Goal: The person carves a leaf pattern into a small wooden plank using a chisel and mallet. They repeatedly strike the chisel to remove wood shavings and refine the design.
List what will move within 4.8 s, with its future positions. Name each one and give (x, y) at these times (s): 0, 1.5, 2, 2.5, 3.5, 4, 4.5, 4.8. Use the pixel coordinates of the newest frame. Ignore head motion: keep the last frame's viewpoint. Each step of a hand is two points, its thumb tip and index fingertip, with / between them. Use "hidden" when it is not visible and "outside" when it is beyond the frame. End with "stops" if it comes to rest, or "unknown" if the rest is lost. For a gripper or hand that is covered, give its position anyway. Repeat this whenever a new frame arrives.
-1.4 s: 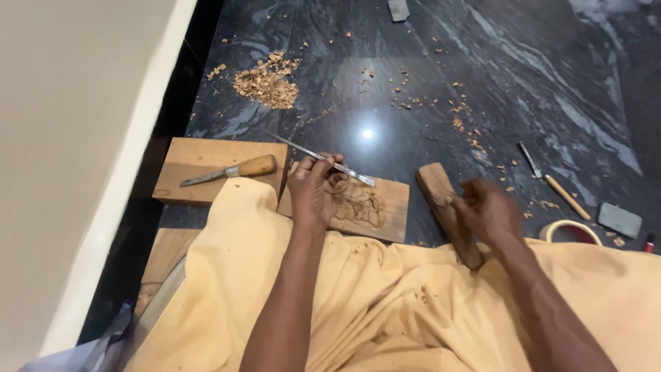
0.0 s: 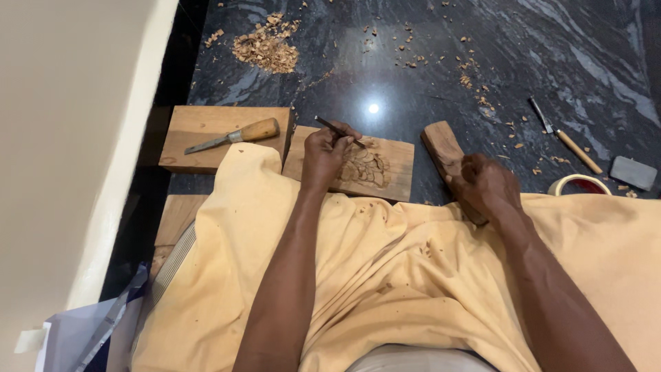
thin metal chisel: (340, 131) (370, 142) (368, 144) (356, 122) (331, 123) (348, 125) (362, 135) (316, 126)
wooden block mallet: (453, 170) (536, 89) (402, 132) (485, 125) (470, 130) (501, 84) (399, 104) (471, 113)
left hand: (351, 137)/(356, 135) (368, 146)/(371, 143) (365, 146)/(370, 141) (365, 133)/(369, 134) (344, 129)/(350, 130) (357, 134)/(359, 134) (362, 140)/(365, 136) (335, 125)/(336, 124)
right hand: (451, 177)/(466, 161) (469, 152)/(536, 113) (435, 175)/(434, 121) (466, 171)/(512, 127) (457, 178)/(494, 131) (469, 144)/(538, 89) (424, 142)/(446, 81) (449, 162)/(491, 112)

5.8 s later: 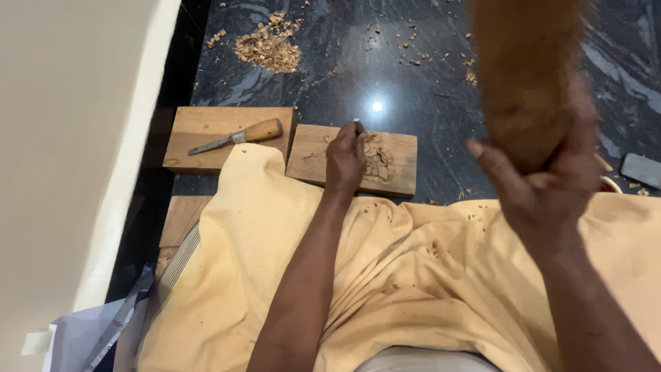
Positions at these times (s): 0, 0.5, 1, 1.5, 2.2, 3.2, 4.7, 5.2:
thin metal chisel: (358, 129) (314, 128) (319, 120) (317, 123) (325, 119) (335, 112) (348, 113) (339, 117)
wooden block mallet: (525, 83) (480, 101) (495, 124) (485, 127) (486, 125) (480, 131) (482, 80) (450, 71)
left hand: (362, 133)/(364, 134) (334, 126)/(339, 127) (333, 118)/(338, 118) (332, 120)/(340, 121) (331, 118)/(333, 115) (354, 114)/(363, 123) (362, 119)/(365, 128) (353, 122)/(357, 125)
right hand: (481, 151)/(549, 102) (453, 157)/(496, 111) (468, 168)/(492, 139) (462, 172)/(490, 137) (462, 172)/(487, 141) (461, 176)/(486, 144) (458, 138)/(519, 75) (436, 125)/(477, 62)

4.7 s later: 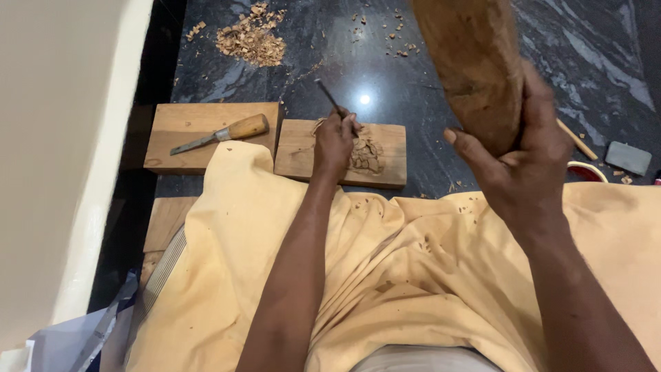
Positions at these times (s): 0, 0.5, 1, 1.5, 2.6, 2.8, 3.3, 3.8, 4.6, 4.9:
thin metal chisel: (338, 107) (329, 112) (322, 105) (359, 107) (334, 105) (344, 105) (343, 102) (337, 104) (330, 106) (327, 113)
wooden block mallet: (477, 72) (443, 64) (469, 80) (443, 56) (509, 64) (459, 50) (369, 65) (388, 68) (430, 78) (476, 107)
right hand: (452, 133)/(515, 68) (429, 119)/(470, 54) (449, 138)/(496, 78) (422, 108)/(451, 34) (468, 117)/(541, 49) (429, 105)/(505, 22) (391, 119)/(424, 38) (406, 126)/(433, 51) (432, 144)/(466, 74) (461, 165)/(505, 108)

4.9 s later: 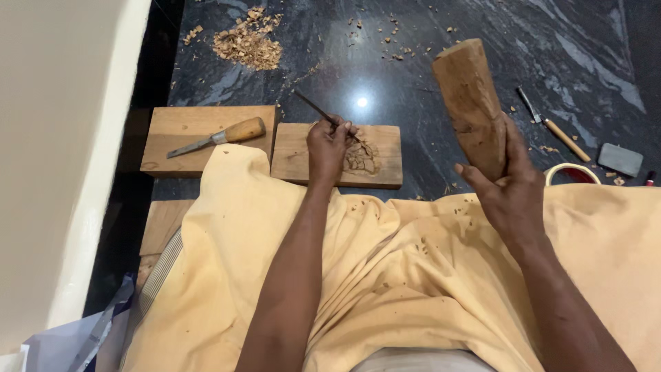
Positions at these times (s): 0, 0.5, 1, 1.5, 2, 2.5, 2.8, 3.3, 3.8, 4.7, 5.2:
thin metal chisel: (327, 116) (326, 116) (346, 117) (352, 122) (326, 118) (340, 115) (351, 120) (328, 117) (341, 113) (337, 110) (348, 111)
wooden block mallet: (473, 112) (466, 115) (379, 84) (444, 73) (485, 96) (496, 60) (367, 86) (511, 105) (510, 105) (575, 86) (596, 54)
left hand: (347, 121)/(347, 124) (346, 121)/(346, 123) (357, 128)/(357, 127) (362, 128)/(360, 131) (346, 125)/(348, 126) (355, 126)/(358, 130) (361, 129)/(358, 128) (334, 112)/(337, 113) (359, 126)/(363, 129) (356, 120)/(358, 125) (361, 123)/(363, 127)
right hand: (459, 168)/(501, 112) (454, 171)/(494, 115) (405, 134)/(420, 63) (441, 135)/(476, 66) (461, 161)/(510, 105) (451, 111)/(524, 46) (400, 135)/(402, 72) (481, 159)/(516, 113) (481, 160)/(520, 110) (505, 149)/(562, 106) (520, 85)/(552, 70)

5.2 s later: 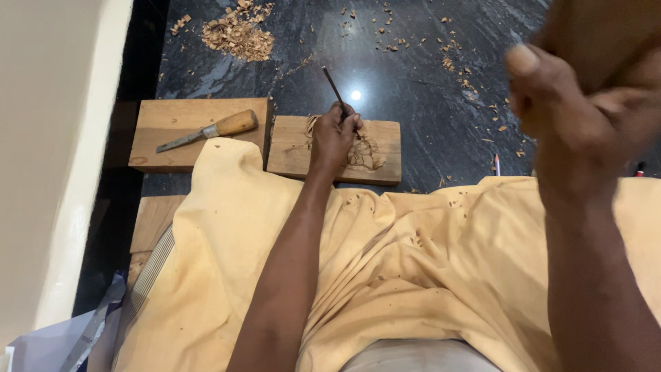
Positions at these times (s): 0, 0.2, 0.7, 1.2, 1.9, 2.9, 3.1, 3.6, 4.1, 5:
thin metal chisel: (341, 101) (343, 102) (349, 116) (316, 112) (334, 116) (332, 115) (332, 114) (329, 110) (306, 96) (320, 103)
wooden block mallet: (599, 36) (381, 28) (364, 83) (462, 74) (474, 58) (503, 105) (501, 108) (425, 125) (414, 101) (440, 85)
small carved wooden plank: (335, 150) (335, 150) (335, 150) (335, 150) (335, 150) (335, 150) (335, 150) (337, 147) (332, 133) (329, 136)
left hand: (355, 113)/(356, 118) (357, 117)/(357, 119) (360, 128)/(360, 128) (337, 115)/(340, 115) (352, 123)/(355, 127) (351, 122)/(354, 124) (350, 115)/(354, 117) (349, 117)/(352, 118) (328, 96)/(330, 96) (341, 104)/(344, 107)
right hand: (519, 71)/(552, 55) (401, 80)/(419, 15) (409, 92)/(409, 30) (444, 138)/(494, 80) (443, 109)/(501, 40) (475, 159)/(508, 127) (473, 163)/(505, 130) (408, 154)/(413, 151) (395, 134)/(401, 129) (413, 110)/(419, 110)

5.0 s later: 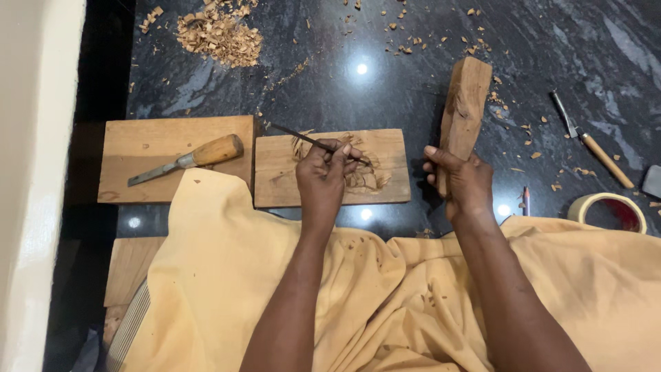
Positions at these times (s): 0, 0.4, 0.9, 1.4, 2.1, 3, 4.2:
thin metal chisel: (320, 145) (325, 146) (343, 155) (351, 171) (317, 145) (364, 142) (330, 149)
wooden block mallet: (463, 122) (476, 111) (554, 91) (363, 159) (515, 151) (574, 145) (486, 167)
left hand: (345, 146)/(348, 150) (349, 150)/(353, 152) (362, 160)/(363, 163) (364, 163)/(361, 165) (339, 145)/(344, 146) (373, 157)/(374, 157) (352, 154)/(356, 155)
right hand: (429, 151)/(436, 148) (433, 149)/(444, 149) (471, 131)/(548, 101) (431, 180)/(421, 130) (479, 213)/(513, 169) (498, 205)/(601, 150) (463, 227)/(480, 188)

